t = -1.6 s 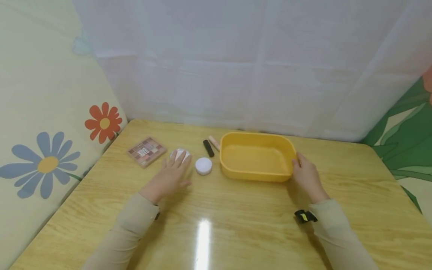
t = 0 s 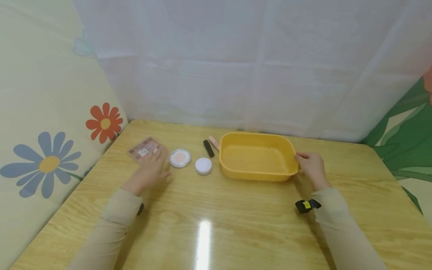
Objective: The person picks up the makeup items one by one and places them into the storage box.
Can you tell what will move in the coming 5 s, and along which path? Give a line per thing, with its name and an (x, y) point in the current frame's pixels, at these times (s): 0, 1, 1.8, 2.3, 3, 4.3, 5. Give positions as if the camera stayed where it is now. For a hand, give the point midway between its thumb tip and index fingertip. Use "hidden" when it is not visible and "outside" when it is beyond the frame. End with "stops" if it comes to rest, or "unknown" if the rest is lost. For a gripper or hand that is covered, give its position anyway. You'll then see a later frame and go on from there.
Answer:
left hand: (169, 162) (158, 159) (150, 156) (147, 155) (144, 155) (140, 155) (134, 149)

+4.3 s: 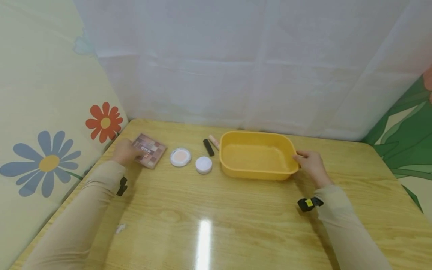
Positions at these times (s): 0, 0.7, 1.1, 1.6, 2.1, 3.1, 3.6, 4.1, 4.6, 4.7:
pink checkered eyeshadow palette: (148, 151) (145, 151) (149, 150) (158, 150) (162, 150) (174, 153) (180, 153) (187, 153) (192, 152) (192, 151)
left hand: (140, 154) (134, 148) (135, 146) (143, 146) (147, 146) (158, 150) (164, 149) (171, 148) (176, 146) (177, 145)

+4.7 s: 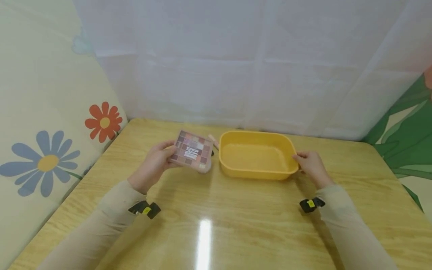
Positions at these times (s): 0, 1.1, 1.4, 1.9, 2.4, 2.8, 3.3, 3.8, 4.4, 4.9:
pink checkered eyeshadow palette: (192, 151) (203, 149) (207, 149) (212, 149) (218, 148) (221, 148) (225, 150) (232, 151) (237, 153) (239, 153)
left hand: (177, 145) (192, 141) (196, 140) (202, 140) (210, 142) (214, 142) (221, 145) (230, 150) (234, 151) (238, 147)

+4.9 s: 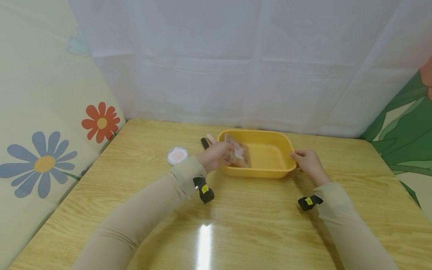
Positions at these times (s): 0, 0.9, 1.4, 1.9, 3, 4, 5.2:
left hand: (235, 146) (234, 145) (226, 146) (218, 146) (199, 150) (187, 146) (182, 152)

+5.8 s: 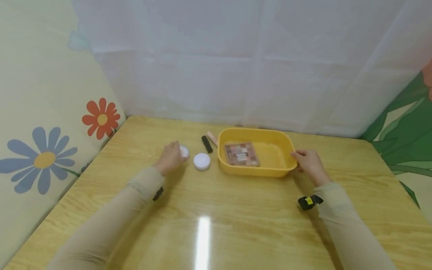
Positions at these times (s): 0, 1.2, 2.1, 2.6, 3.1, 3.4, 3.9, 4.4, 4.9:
round white compact with pink center: (179, 153) (179, 152) (189, 149) (195, 146) (201, 146) (205, 146) (210, 145) (215, 147) (218, 147)
left hand: (182, 149) (183, 154) (193, 152) (199, 152) (203, 152) (208, 151) (216, 150) (218, 150) (221, 150)

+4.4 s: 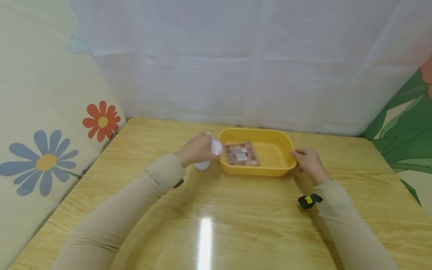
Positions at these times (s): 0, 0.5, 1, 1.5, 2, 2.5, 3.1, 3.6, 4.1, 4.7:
round white compact with pink center: (214, 147) (217, 148) (222, 147) (227, 148) (232, 147) (239, 149) (246, 151) (250, 151) (255, 152) (261, 152)
left hand: (217, 151) (220, 151) (227, 153) (234, 160) (237, 157) (244, 156) (253, 159) (256, 157) (258, 158) (265, 155)

